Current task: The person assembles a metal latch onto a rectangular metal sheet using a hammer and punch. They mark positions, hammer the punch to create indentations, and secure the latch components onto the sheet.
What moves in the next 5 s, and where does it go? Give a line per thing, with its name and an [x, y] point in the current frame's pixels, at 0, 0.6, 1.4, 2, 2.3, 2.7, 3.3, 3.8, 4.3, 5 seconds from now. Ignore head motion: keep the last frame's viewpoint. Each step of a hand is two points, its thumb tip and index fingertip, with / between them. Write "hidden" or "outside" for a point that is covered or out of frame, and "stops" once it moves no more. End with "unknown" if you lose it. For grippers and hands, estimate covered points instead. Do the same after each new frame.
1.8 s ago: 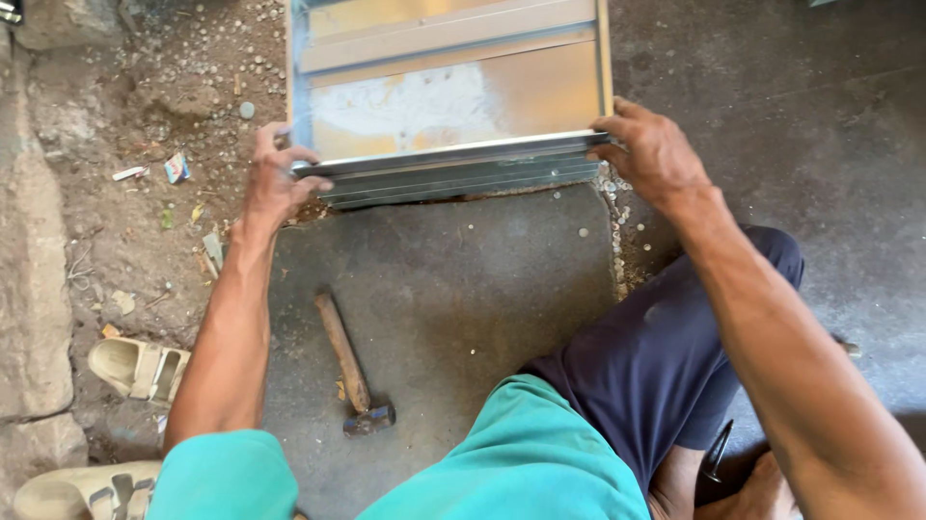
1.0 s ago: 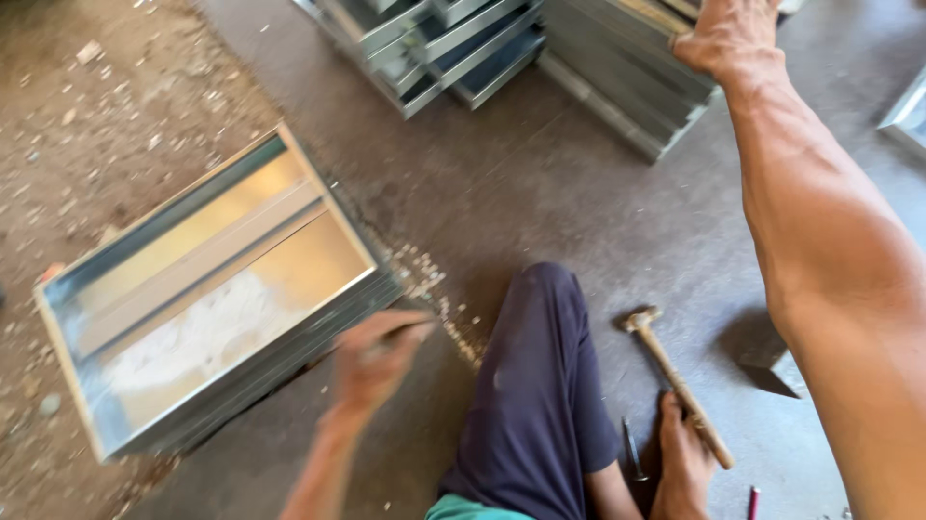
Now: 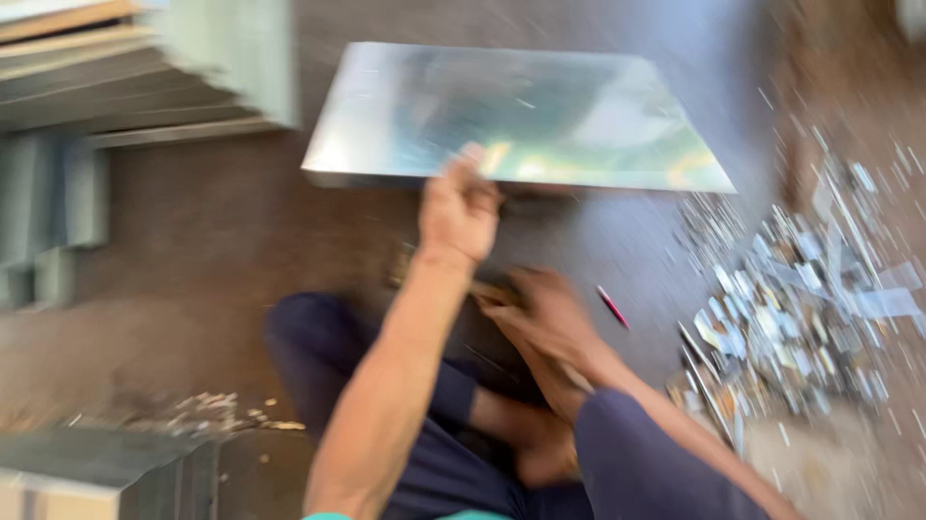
rectangular metal sheet panel: [514, 118] [544, 91] [516, 157] [530, 157] [551, 160] stops
small wooden-handled hammer: [485, 292] [640, 260] [718, 290] [718, 290] [718, 290] [718, 290] [699, 310] [725, 361] [674, 408] [709, 412]
small metal latch staple: hidden hidden hidden hidden hidden hidden [660, 280] [689, 293] [673, 300] hidden
left hand: [473, 145]/[464, 150] [445, 82]/[474, 85] [451, 211]/[448, 209] [459, 251]/[457, 243] [642, 346]/[648, 328] [684, 347]/[701, 306] [640, 292]/[653, 274] [664, 297]/[665, 287] [667, 322]/[681, 302] [658, 281]/[653, 288]
right hand: [517, 299]/[524, 267] [621, 259]/[645, 220] [625, 245]/[625, 235] [647, 265]/[637, 276] [746, 359]/[763, 351] [753, 275]/[757, 285] [719, 358]/[730, 358] [700, 405]/[707, 391] [667, 458]/[681, 441] [759, 305]/[768, 318]

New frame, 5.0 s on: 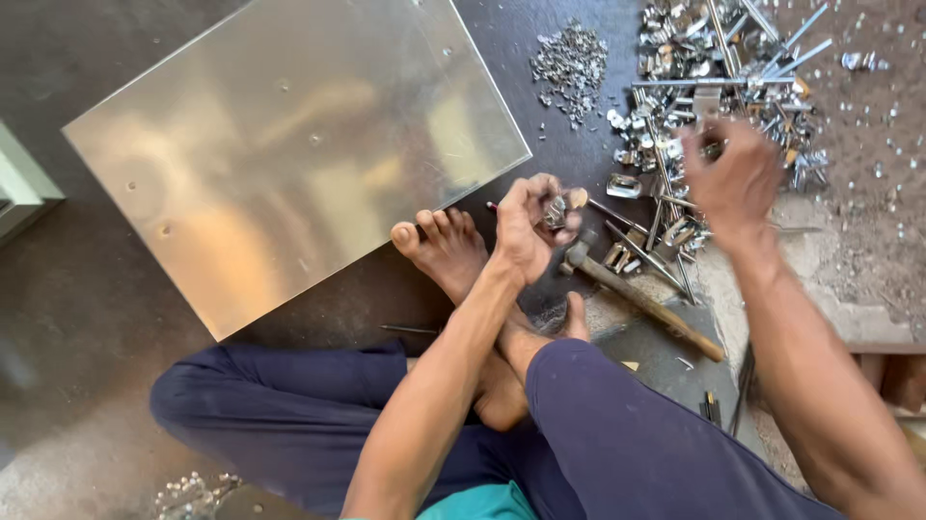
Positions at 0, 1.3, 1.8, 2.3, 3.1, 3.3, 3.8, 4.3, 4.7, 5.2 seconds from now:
latch bolt rod with hasp: [708, 90] [456, 135] [435, 143] [464, 221] [462, 261] [457, 259] [455, 230] [432, 232] [440, 170] [335, 134]
small latch guide bracket: [554, 212] hidden [391, 212] [463, 242] [477, 281] [472, 278] [467, 250] [457, 255] [442, 213] [326, 157]
small latch guide bracket: hidden [384, 144] [384, 144] [409, 141] [408, 183] [415, 170] [408, 127] [415, 138] [453, 150] [354, 101]
left hand: [550, 176]/[549, 185] [366, 207]/[361, 195] [369, 209]/[370, 187] [398, 142]/[403, 127] [393, 172]/[416, 172] [407, 206]/[416, 205] [403, 132]/[402, 102] [396, 134]/[412, 151] [363, 201]/[343, 180] [395, 191]/[384, 165]
right hand: [680, 141]/[697, 150] [482, 176]/[479, 183] [472, 182]/[465, 180] [505, 202]/[501, 222] [502, 230]/[505, 248] [494, 231]/[501, 249] [499, 211]/[489, 214] [486, 214]/[475, 219] [494, 175]/[479, 183] [394, 152]/[377, 150]

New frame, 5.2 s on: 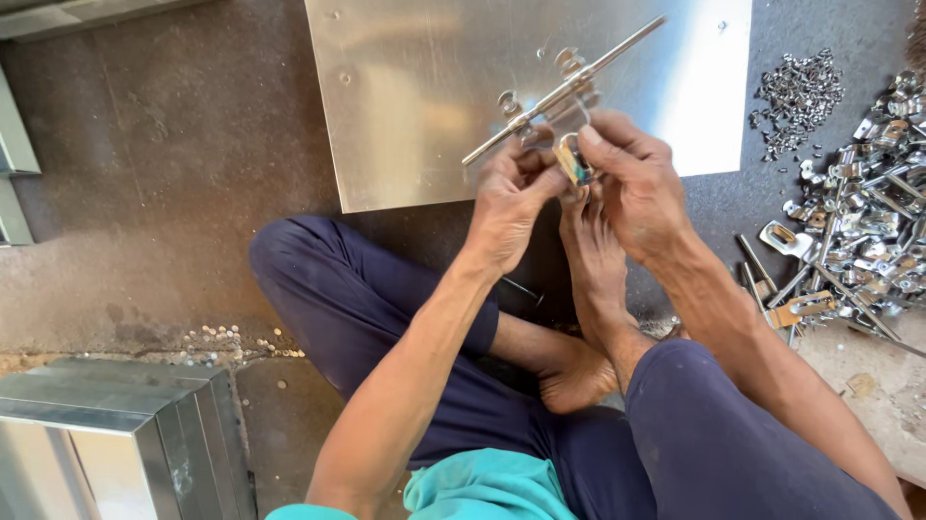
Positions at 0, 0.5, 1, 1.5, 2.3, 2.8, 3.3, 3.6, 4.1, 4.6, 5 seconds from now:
magenta marking pencil: [658, 222] [658, 222] [658, 222] [659, 220] [661, 219] [569, 180] [543, 171] [525, 172] [544, 106] [536, 66] [508, 74]
latch bolt rod with hasp: [564, 98] [535, 150] [534, 151] [536, 157] [541, 154] [532, 148] [531, 144] stops
small latch guide bracket: [515, 114] [528, 184] [531, 174] [533, 181] [536, 175] [528, 169] stops
small latch guide bracket: [574, 71] [534, 133] [533, 129] [534, 137] [537, 77] [529, 69] [526, 67] [526, 69] [520, 74] [520, 72] [514, 77]
left hand: [555, 172]/[553, 142] [514, 197]/[514, 174] [517, 185]/[518, 169] [527, 148]/[515, 131] [536, 163]/[532, 52] [531, 160]/[528, 54] [533, 156]/[525, 50] [531, 151]/[526, 50] [526, 155]/[521, 48] [523, 158]/[523, 53] [518, 151]/[519, 54]
right hand: [592, 136]/[567, 126] [570, 166]/[565, 142] [575, 176]/[560, 140] [581, 177]/[562, 143] [660, 223]/[672, 208] [572, 194]/[578, 177] [549, 178]/[551, 162] [533, 178]/[534, 163] [547, 106]/[549, 98] [548, 66]/[545, 60] [516, 77]/[515, 63]

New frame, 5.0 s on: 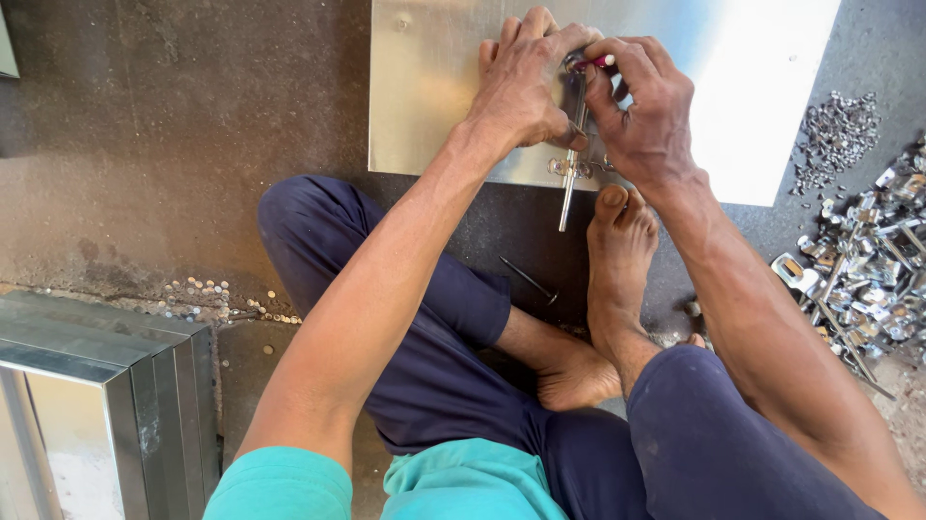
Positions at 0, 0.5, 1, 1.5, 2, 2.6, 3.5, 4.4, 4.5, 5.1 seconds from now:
rectangular metal sheet panel: [596, 72] [596, 72] [596, 72] [596, 72] [596, 72] [596, 72] [596, 72] [615, 119] [609, 119] [619, 147]
flat-headed steel punch: [530, 280] [530, 280] [530, 280] [530, 280] [530, 280] [530, 280] [530, 280] [530, 280] [530, 280] [491, 251]
magenta marking pencil: [593, 62] [652, 178] [622, 159] [640, 171] [641, 158] [692, 247] hidden [717, 243] stops
latch bolt rod with hasp: [574, 140] [574, 149] [577, 149] [588, 146] [583, 147] [615, 104] [548, 237] [597, 288] stops
small latch guide bracket: [570, 169] [565, 172] [571, 172] hidden hidden hidden hidden [522, 258] stops
small latch guide bracket: [579, 65] [582, 70] [588, 64] [591, 60] [589, 63] [621, 81] [559, 214] hidden hidden hidden
small metal latch staple: hidden hidden hidden [628, 151] [619, 157] [638, 153] [746, 230] [855, 335] stops
left hand: [565, 145]/[590, 41] [577, 146]/[562, 58] [552, 109]/[545, 111] [606, 174]/[619, 146] [608, 175]/[617, 149] [585, 141]/[619, 75] [501, 199]/[503, 204] [491, 170]/[497, 169] [490, 174]/[492, 166] [506, 250]/[513, 232]
right hand: [589, 66]/[591, 50] [666, 163]/[651, 161] [626, 176]/[628, 162] [640, 183]/[641, 166] [643, 164]/[645, 148] [686, 251]/[702, 235] [710, 209]/[718, 208] [747, 196]/[746, 198] [752, 193]/[746, 191] [716, 265]/[718, 255]

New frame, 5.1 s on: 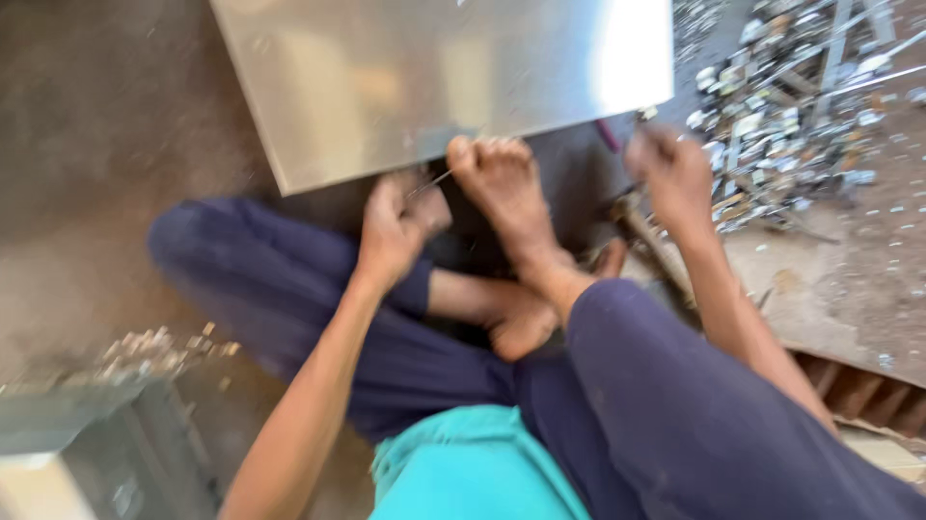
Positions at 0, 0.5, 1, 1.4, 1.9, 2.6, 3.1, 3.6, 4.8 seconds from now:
small wooden-handled hammer: [658, 253] [640, 238] [598, 174] [601, 163] [628, 195] [730, 138] [634, 154] [738, 133] [679, 141]
flat-headed steel punch: [409, 209] [422, 129] [463, 112] [453, 92] [461, 103] [494, 90] [485, 86] [523, 70] [541, 92]
left hand: [428, 206]/[428, 187] [433, 134]/[437, 124] [465, 118]/[468, 98] [459, 103]/[464, 82] [463, 101]/[469, 82] [497, 107]/[497, 86] [498, 89]/[500, 65] [525, 87]/[522, 65] [529, 107]/[531, 88]
right hand: [633, 158]/[635, 149] [654, 277]/[667, 257] [638, 229]/[644, 180] [640, 212]/[642, 169] [617, 204]/[623, 158] [684, 217]/[691, 195] [638, 220]/[648, 184] [689, 208]/[699, 170] [661, 223]/[673, 185]

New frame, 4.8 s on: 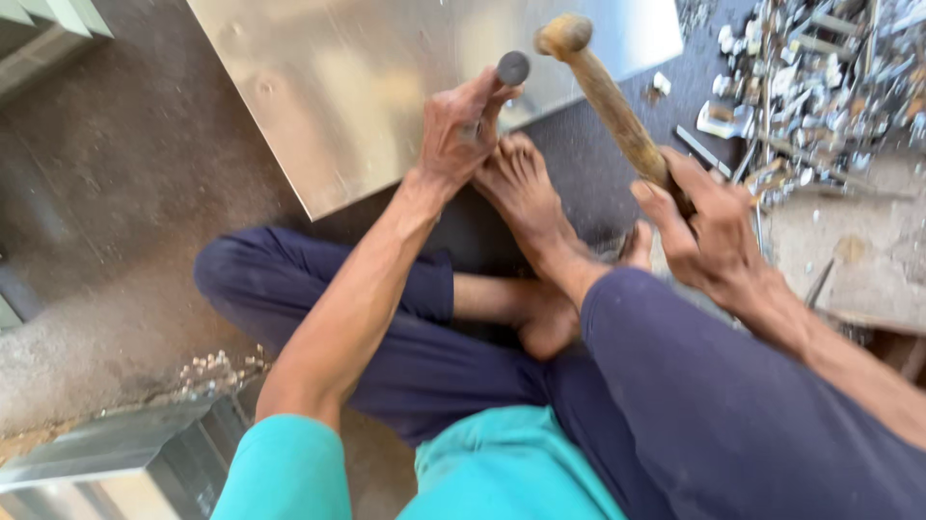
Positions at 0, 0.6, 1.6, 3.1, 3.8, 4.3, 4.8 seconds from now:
rectangular metal sheet panel: [434, 65] [416, 60] [364, 33] stops
small wooden-handled hammer: [619, 118] outside [567, 7] [578, 121] [602, 210] stops
flat-headed steel punch: [508, 81] [227, 149] [405, 19] [357, 8] hidden hidden hidden
latch bolt rod with hasp: [353, 207] [353, 207] [353, 207] [353, 207] [372, 206] [404, 202] [388, 200]
left hand: [505, 97]/[503, 77] [230, 138]/[233, 128] [413, 32]/[399, 4] [396, 33]/[399, 21] [395, 187]/[390, 168] [430, 245]/[416, 203] [401, 226]/[395, 199]
right hand: [649, 200]/[659, 157] [645, 52]/[677, 36] [559, 114]/[575, 126] [615, 187]/[616, 144] [595, 121]/[583, 81] [696, 78]/[697, 61] [664, 44]/[669, 44]

